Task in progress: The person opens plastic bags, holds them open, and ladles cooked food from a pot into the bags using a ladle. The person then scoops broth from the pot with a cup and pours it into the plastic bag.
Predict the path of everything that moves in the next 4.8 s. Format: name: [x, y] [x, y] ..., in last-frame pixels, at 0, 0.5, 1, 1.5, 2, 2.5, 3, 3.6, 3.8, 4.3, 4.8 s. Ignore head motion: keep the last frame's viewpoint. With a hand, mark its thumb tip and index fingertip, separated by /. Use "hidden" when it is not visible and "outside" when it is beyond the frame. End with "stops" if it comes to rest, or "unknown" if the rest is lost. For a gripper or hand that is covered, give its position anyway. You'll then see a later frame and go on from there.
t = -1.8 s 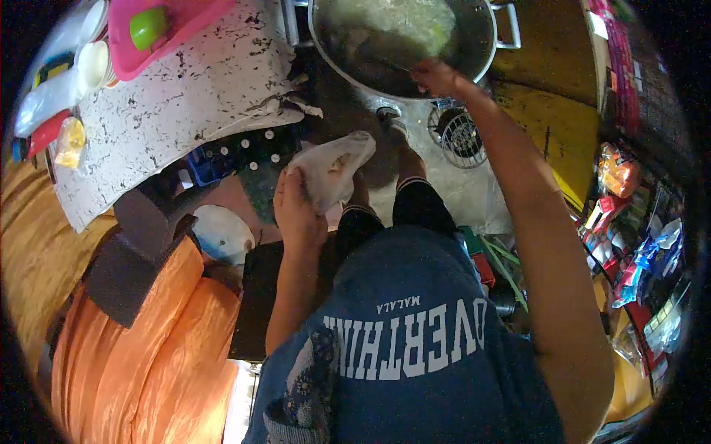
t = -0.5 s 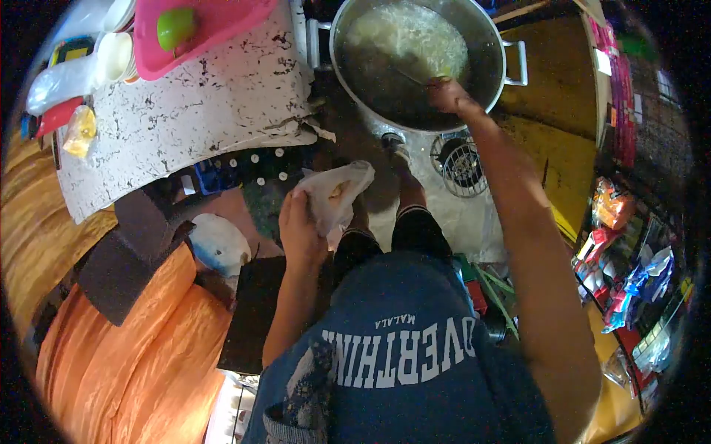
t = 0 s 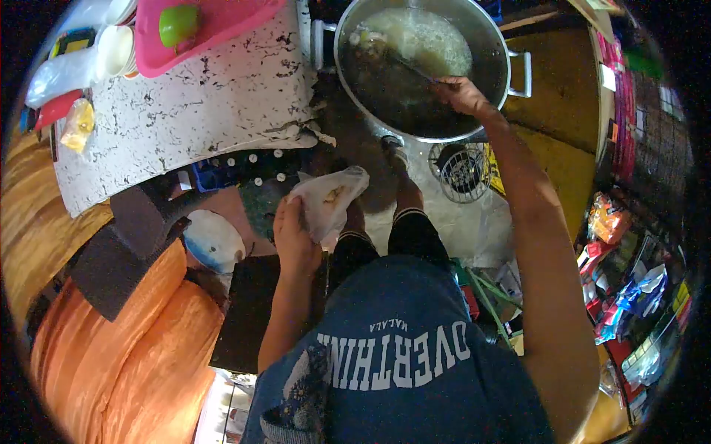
clear plastic bag: [329, 200] [345, 188] [380, 132] [430, 14] [468, 51] [450, 71] [418, 42] [375, 56] [369, 67] [354, 98] [356, 103]
long metal ladle: [418, 71] [430, 79] [509, 93] [569, 100] [559, 99] [560, 102] [534, 100] [486, 65] [492, 78] [438, 71] [417, 69]
left hand: [296, 198]/[306, 190] [305, 183]/[320, 174] [331, 119]/[352, 110] outside/[421, 2] [461, 30]/[467, 43] [442, 36]/[452, 47] [409, 30]/[400, 20] [326, 17]/[351, 11] [319, 31]/[344, 21] [301, 71]/[325, 59] [306, 79]/[329, 67]
right hand: [435, 88]/[430, 85] [456, 99]/[451, 94] [550, 128]/[542, 118] [621, 153]/[612, 136] [606, 135]/[593, 127] [601, 128]/[592, 120] [575, 139]/[566, 131] [499, 89]/[496, 81] [504, 108]/[501, 101] [445, 98]/[446, 96] [420, 91]/[423, 91]

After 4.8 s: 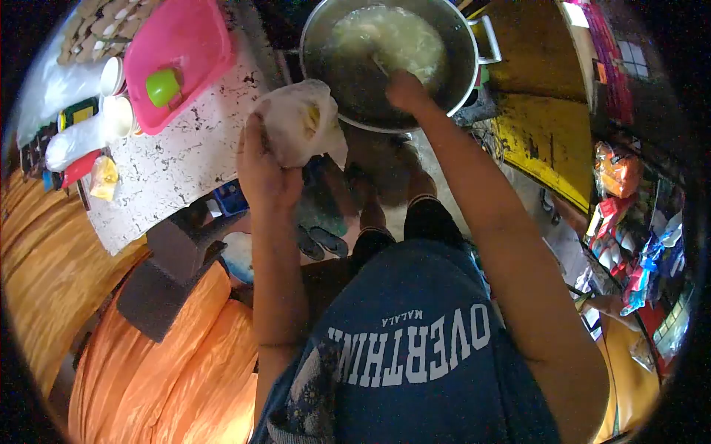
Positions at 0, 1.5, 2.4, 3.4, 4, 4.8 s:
clear plastic bag: [301, 122] [299, 128] [345, 69] [400, 41] [355, 44] [186, 235]
long metal ladle: [381, 67] [381, 42] [453, 51] [502, 71] [486, 75] [200, 18]
left hand: [254, 116]/[272, 100] [252, 123]/[273, 105] [305, 49]/[321, 40] [342, 17]/[355, 13] [293, 17]/[303, 10] [149, 243]/[159, 219]
right hand: [389, 86]/[394, 85] [385, 49]/[391, 54] [502, 81]/[489, 72] [579, 155]/[564, 128] [530, 136]/[527, 117] [205, 10]/[207, 3]

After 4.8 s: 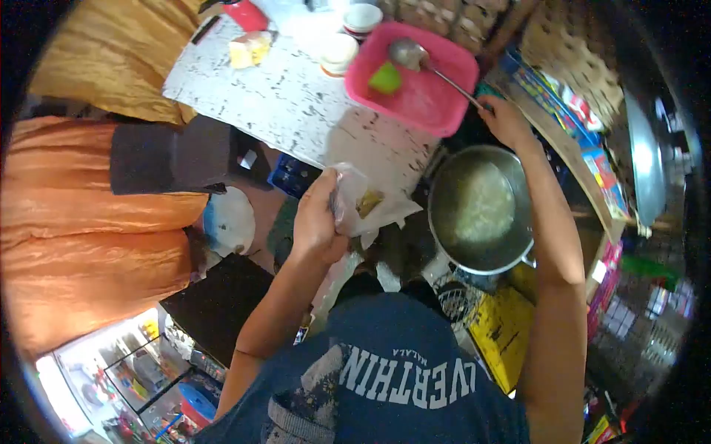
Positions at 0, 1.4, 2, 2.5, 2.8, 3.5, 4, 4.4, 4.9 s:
clear plastic bag: [368, 203] [337, 141] [332, 145] [328, 146] [338, 148] [426, 179] [452, 184] [487, 195] [509, 211]
green plastic cup: [386, 78] [386, 78] [378, 79] [381, 85] [382, 78] [484, 222] [442, 232] [469, 225] [544, 221]
left hand: [332, 170]/[355, 169] [301, 133]/[318, 134] [295, 131]/[313, 129] [294, 132]/[315, 129] [304, 129]/[322, 127] [396, 136]/[417, 128] [436, 142]/[459, 143] [485, 155]/[497, 164] [513, 183]/[515, 187]
right hand: [481, 108]/[481, 101] [375, 112]/[366, 115] [383, 71]/[393, 67] [401, 105]/[406, 89] [393, 96]/[397, 92] [484, 235]/[484, 234] [455, 239]/[454, 238] [479, 242]/[477, 242] [546, 246]/[541, 250]

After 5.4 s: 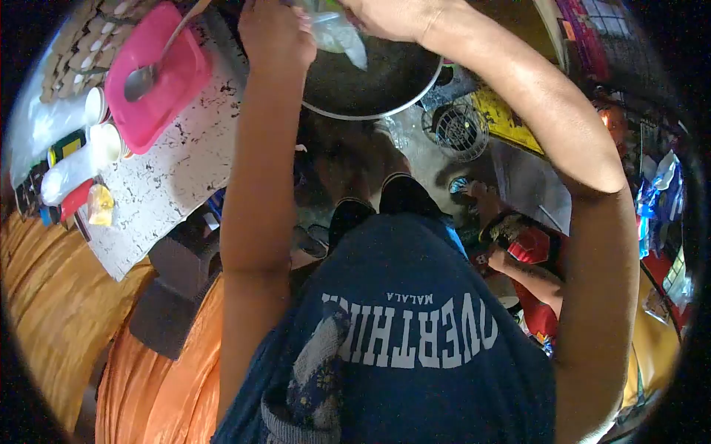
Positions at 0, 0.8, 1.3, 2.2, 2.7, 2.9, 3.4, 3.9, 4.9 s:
clear plastic bag: [336, 31] [257, 41] [247, 53] [241, 71] [242, 75] [238, 77] [246, 85] [237, 96] [317, 43]
green plastic cup: [331, 7] [380, 37] [354, 65] [339, 31] [318, 35] [309, 46] [305, 39] [307, 61] outside
left hand: outside [196, 23]/[225, 2] [186, 39]/[210, 26] [176, 71]/[195, 51] [177, 77]/[202, 58] [176, 74]/[198, 59] [188, 77]/[199, 63] [179, 92]/[187, 81] [269, 21]/[285, 16]
right hand: [371, 8]/[381, 5] [393, 50]/[395, 51] [359, 75]/[359, 73] [346, 43]/[348, 41] [322, 46]/[324, 47] [326, 49]/[327, 47] [312, 43]/[310, 34] [323, 61]/[319, 58] outside/[406, 6]

